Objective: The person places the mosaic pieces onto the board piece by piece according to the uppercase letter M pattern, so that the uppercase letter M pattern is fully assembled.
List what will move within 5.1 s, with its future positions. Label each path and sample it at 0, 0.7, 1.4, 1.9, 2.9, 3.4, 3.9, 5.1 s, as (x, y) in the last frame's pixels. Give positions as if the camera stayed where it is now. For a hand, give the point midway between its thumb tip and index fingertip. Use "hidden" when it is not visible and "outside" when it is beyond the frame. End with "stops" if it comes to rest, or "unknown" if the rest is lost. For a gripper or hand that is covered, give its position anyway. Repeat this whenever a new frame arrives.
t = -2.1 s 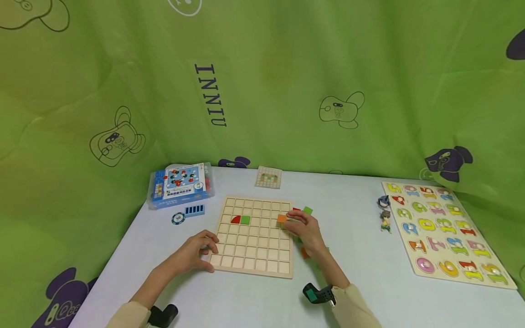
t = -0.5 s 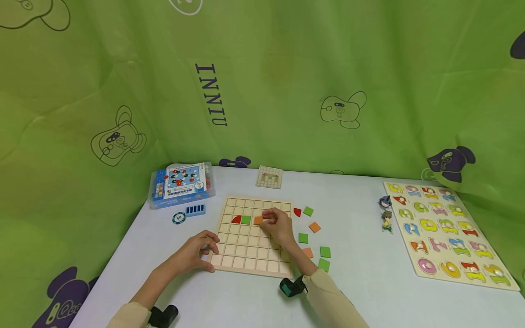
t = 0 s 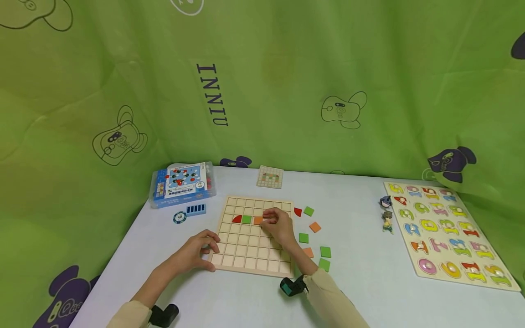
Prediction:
green square tile: (326, 251) (326, 251) (326, 251) (326, 251) (326, 246) (322, 238) (317, 232) (291, 223)
right hand: (262, 219) (261, 219) (292, 218) (324, 238) (331, 248) (328, 240) (322, 234) (295, 225)

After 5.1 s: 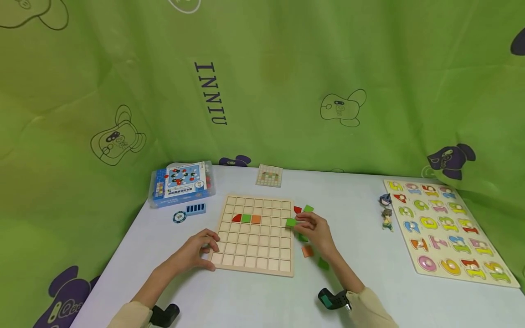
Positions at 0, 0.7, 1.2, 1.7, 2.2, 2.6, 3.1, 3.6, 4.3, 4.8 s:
green square tile: (290, 222) (278, 219) (271, 221) (267, 220) stops
red quarter-circle tile: (298, 210) (298, 210) (298, 210) (298, 210) (298, 210) (298, 210) (298, 210) (298, 208) (313, 205) (333, 219)
right hand: (295, 223) (281, 219) (275, 221) (271, 220) (270, 219) (286, 216) (302, 207) (297, 211) (315, 207) (338, 222)

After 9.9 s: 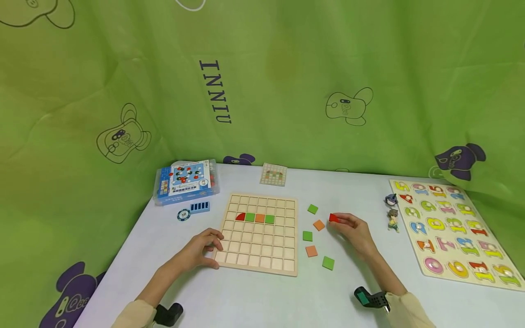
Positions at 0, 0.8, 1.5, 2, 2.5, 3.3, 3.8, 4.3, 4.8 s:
red quarter-circle tile: (334, 218) (310, 217) (292, 221) (283, 219) (281, 220) stops
right hand: (333, 221) (309, 220) (291, 224) (282, 222) (281, 223) (282, 222) (296, 216) (316, 216) (330, 248)

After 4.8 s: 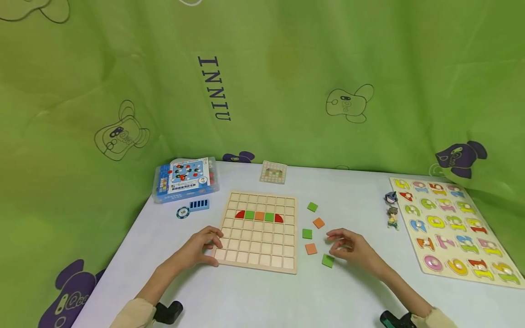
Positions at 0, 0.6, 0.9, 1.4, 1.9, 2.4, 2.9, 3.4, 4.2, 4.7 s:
green square tile: (328, 261) (328, 261) (328, 259) (322, 249) (307, 241) (290, 235) (275, 232) (260, 230) (244, 224) (240, 223)
right hand: (330, 246) (331, 263) (332, 260) (327, 251) (312, 244) (295, 237) (278, 234) (262, 231) (245, 226) (243, 224)

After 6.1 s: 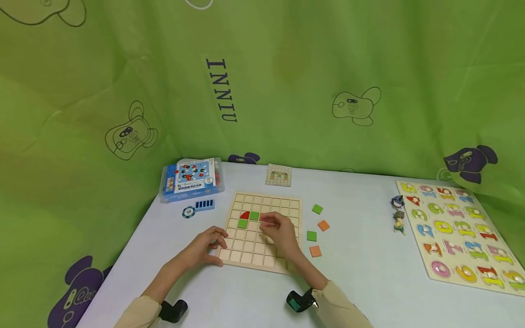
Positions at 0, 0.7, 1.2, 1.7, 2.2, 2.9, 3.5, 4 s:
orange square tile: (323, 225) (323, 225) (324, 224) (326, 223) (328, 223) (325, 226) (313, 229) (293, 231)
right hand: (261, 224) (330, 227) (328, 228) (331, 227) (334, 226) (329, 228) (317, 233) (298, 235)

